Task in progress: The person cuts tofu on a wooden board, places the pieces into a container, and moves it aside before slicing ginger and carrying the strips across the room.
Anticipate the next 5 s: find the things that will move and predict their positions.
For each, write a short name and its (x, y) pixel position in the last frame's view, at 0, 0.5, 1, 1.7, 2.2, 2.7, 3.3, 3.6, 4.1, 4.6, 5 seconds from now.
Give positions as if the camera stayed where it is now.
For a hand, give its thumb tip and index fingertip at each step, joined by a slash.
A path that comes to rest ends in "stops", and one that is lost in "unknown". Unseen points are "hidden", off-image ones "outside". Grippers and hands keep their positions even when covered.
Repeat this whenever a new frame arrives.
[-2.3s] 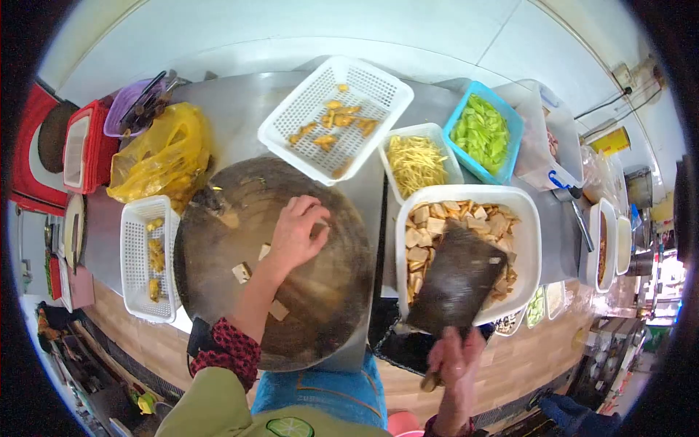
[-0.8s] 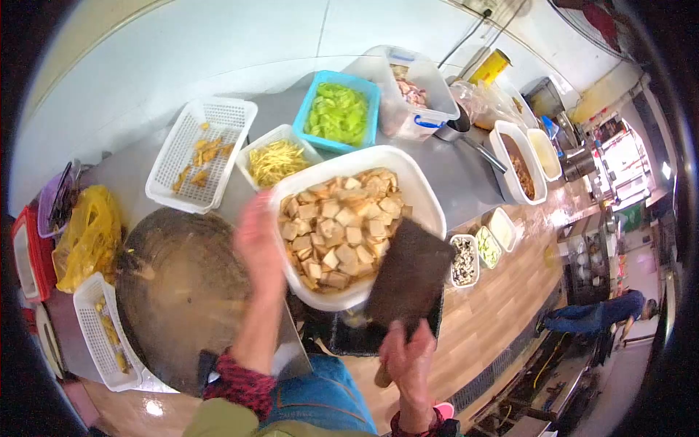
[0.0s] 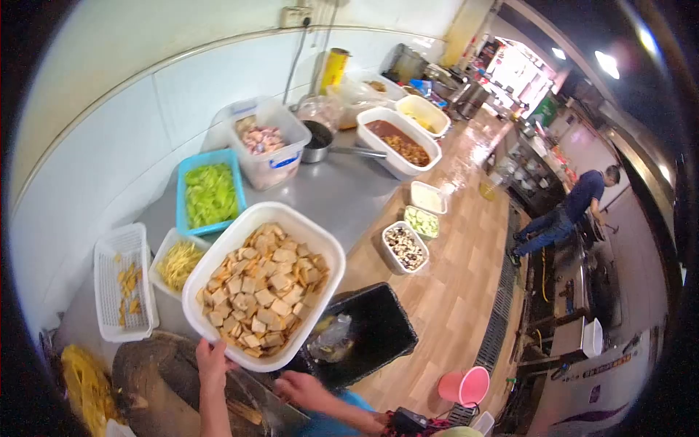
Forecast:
metal cleaver: (216, 387) (204, 400) stops
white tub of tofu: (264, 284) (318, 243) (341, 210) stops
steel bowl of fried eggs: hidden hidden hidden hidden (426, 68) (426, 68) (426, 68) (426, 68) (447, 78) (468, 88) (485, 97)
left hand: (223, 340)/(221, 333) (334, 301)/(330, 301) (376, 229)/(374, 227) (433, 214)/(432, 215) (482, 172)/(483, 173) (475, 140)/(473, 141) (473, 97)/(472, 99) (450, 85)/(449, 88) (429, 72)/(428, 74) (447, 81)/(445, 82) (491, 97)/(489, 98)
right hand: (276, 383)/(281, 388) (380, 379)/(379, 381) (503, 357)/(498, 361) (531, 271)/(527, 275) (541, 211)/(540, 214) (522, 165)/(521, 167) (512, 140)/(511, 143) (498, 115)/(497, 118) (487, 105)/(486, 108) (486, 110)/(486, 111) (493, 100)/(489, 104)

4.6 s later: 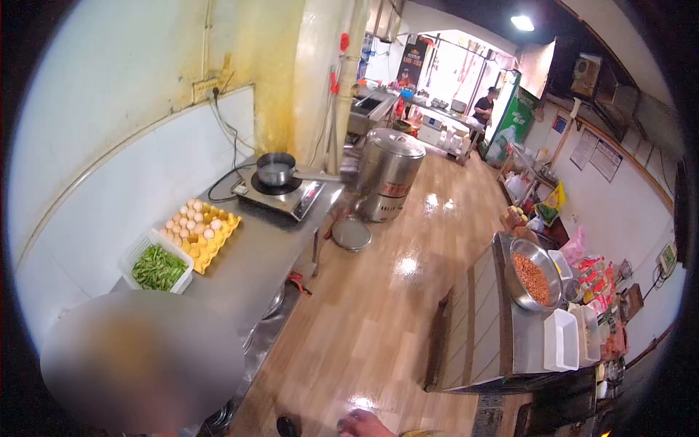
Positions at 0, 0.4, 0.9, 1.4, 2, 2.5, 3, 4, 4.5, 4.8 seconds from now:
steel bowl of fried eggs: (215, 387) (307, 424) outside hidden (183, 433) (135, 423) hidden hidden hidden hidden
left hand: (139, 374)/(142, 371) outside outside unknown
right hand: (345, 422)/(345, 418) (353, 432)/(344, 420) outside outside (208, 431)/(209, 422) outside unknown

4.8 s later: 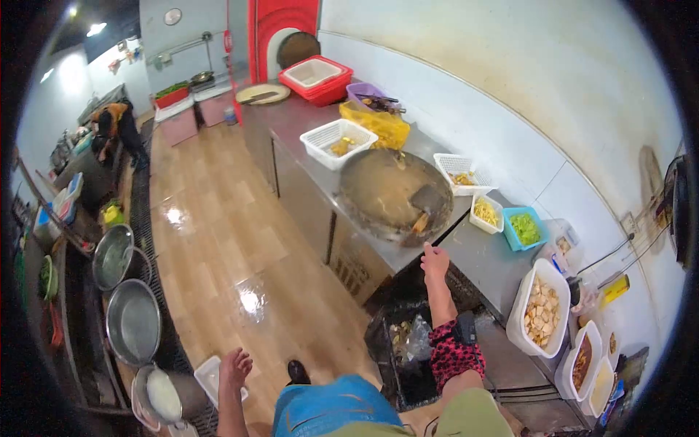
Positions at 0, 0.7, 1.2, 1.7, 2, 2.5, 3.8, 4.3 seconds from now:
metal cleaver: (427, 203) (432, 201) (448, 208) (415, 197) (440, 202) (451, 205) (417, 198) (413, 194)
large knobbly ginger root: (340, 147) (340, 147) (340, 147) (340, 147) (340, 147) (340, 147) (341, 147) (378, 145)
left hand: (236, 351)/(240, 350) (338, 173)/(336, 176) (355, 174)/(349, 162) (361, 159)/(362, 158) (361, 146)/(364, 143) (395, 201)/(410, 193) (339, 148)/(343, 144) (376, 140)/(380, 141)
right hand: (427, 243)/(430, 250) (432, 222)/(436, 223) (432, 227)/(438, 227) (400, 210)/(402, 213) (417, 216)/(418, 218) (427, 218)/(428, 221) (404, 203)/(409, 215) (404, 195)/(406, 198)

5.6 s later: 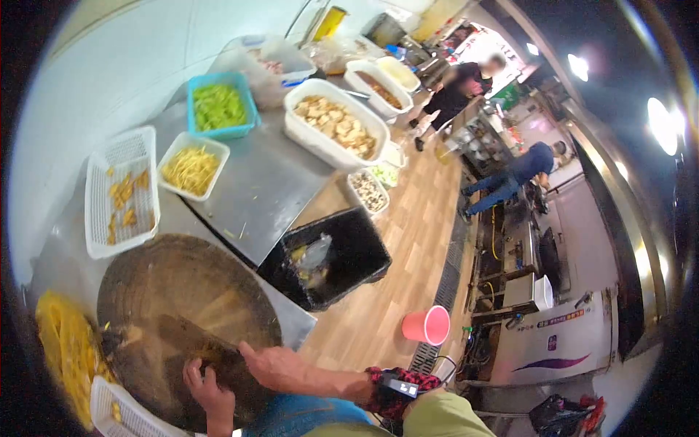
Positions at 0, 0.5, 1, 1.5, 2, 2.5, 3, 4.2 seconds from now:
metal cleaver: (205, 336) (214, 336) (229, 324) (233, 327) (227, 365) (217, 354) (250, 329) (227, 368)
large knobbly ginger root: (210, 359) (212, 369) (205, 364) (213, 360) (220, 369) (216, 365) hidden (219, 376)
left hand: (221, 378)/(210, 370) (218, 369)/(205, 360) (202, 364)/(192, 356) (222, 376)/(218, 366) (233, 375)/(225, 361) (228, 371)/(222, 361) (229, 350)/(225, 341) (234, 379)/(222, 364)
right hand: (253, 365)/(248, 350) (255, 363)/(251, 347) (260, 357)/(260, 345) (268, 357)/(269, 349) (279, 389)/(277, 383) (264, 378)/(263, 371) (279, 361)/(284, 355) (275, 386)/(275, 383)

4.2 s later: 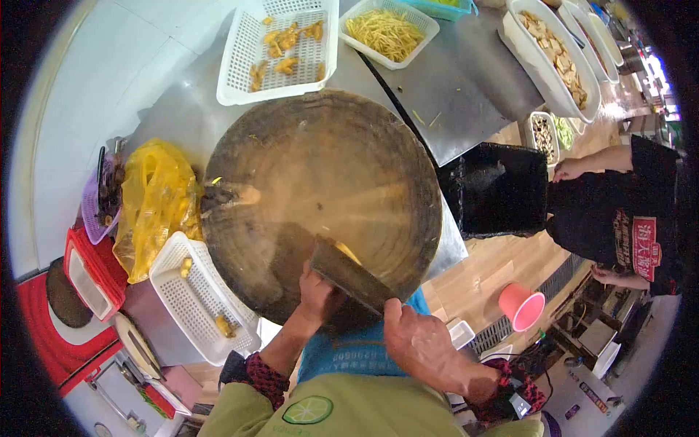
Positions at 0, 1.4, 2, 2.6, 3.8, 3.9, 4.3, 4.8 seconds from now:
metal cleaver: (352, 279) (359, 272) (352, 276) (352, 276) (330, 253) (332, 253) (336, 262) (335, 263)
right hand: (396, 323)/(399, 320) (400, 322)/(403, 316) (400, 327)/(402, 320) (392, 328)/(395, 321) (377, 310)/(378, 302) (376, 306)/(378, 298) (381, 318)/(383, 308) (378, 316)/(380, 309)

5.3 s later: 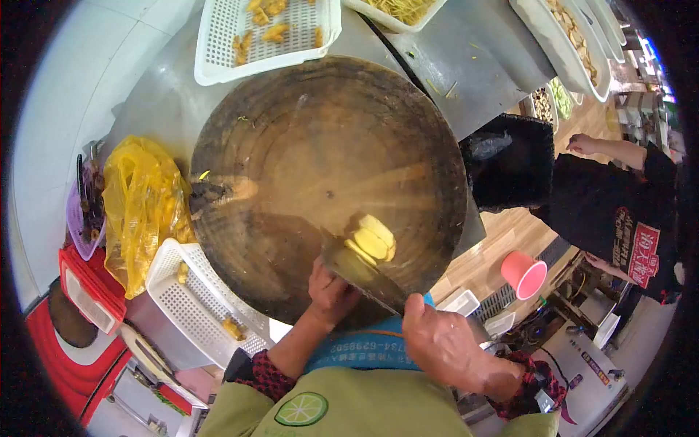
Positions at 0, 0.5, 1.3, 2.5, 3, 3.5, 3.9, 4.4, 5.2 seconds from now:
metal cleaver: (364, 274) (369, 280) (365, 273) (343, 264) (457, 242) (388, 232) (387, 225) (361, 229) (360, 238)
large knobbly ginger root: hidden hidden (346, 271) (309, 278) stops
left hand: (359, 275)/(359, 265) (362, 275)/(355, 261) (358, 273)/(357, 263) (315, 289)/(306, 274) (405, 268)/(406, 253) (364, 257)/(357, 254) (381, 265)/(381, 244) (383, 267)/(380, 249) (379, 266)/(375, 251)
right hand: (417, 324)/(420, 318) (420, 329)/(424, 323) (415, 324)/(420, 318) (396, 311)/(401, 307) (460, 300)/(471, 297) (434, 282)/(440, 275) (432, 279)/(439, 271) (413, 277)/(421, 273) (404, 280)/(417, 277)

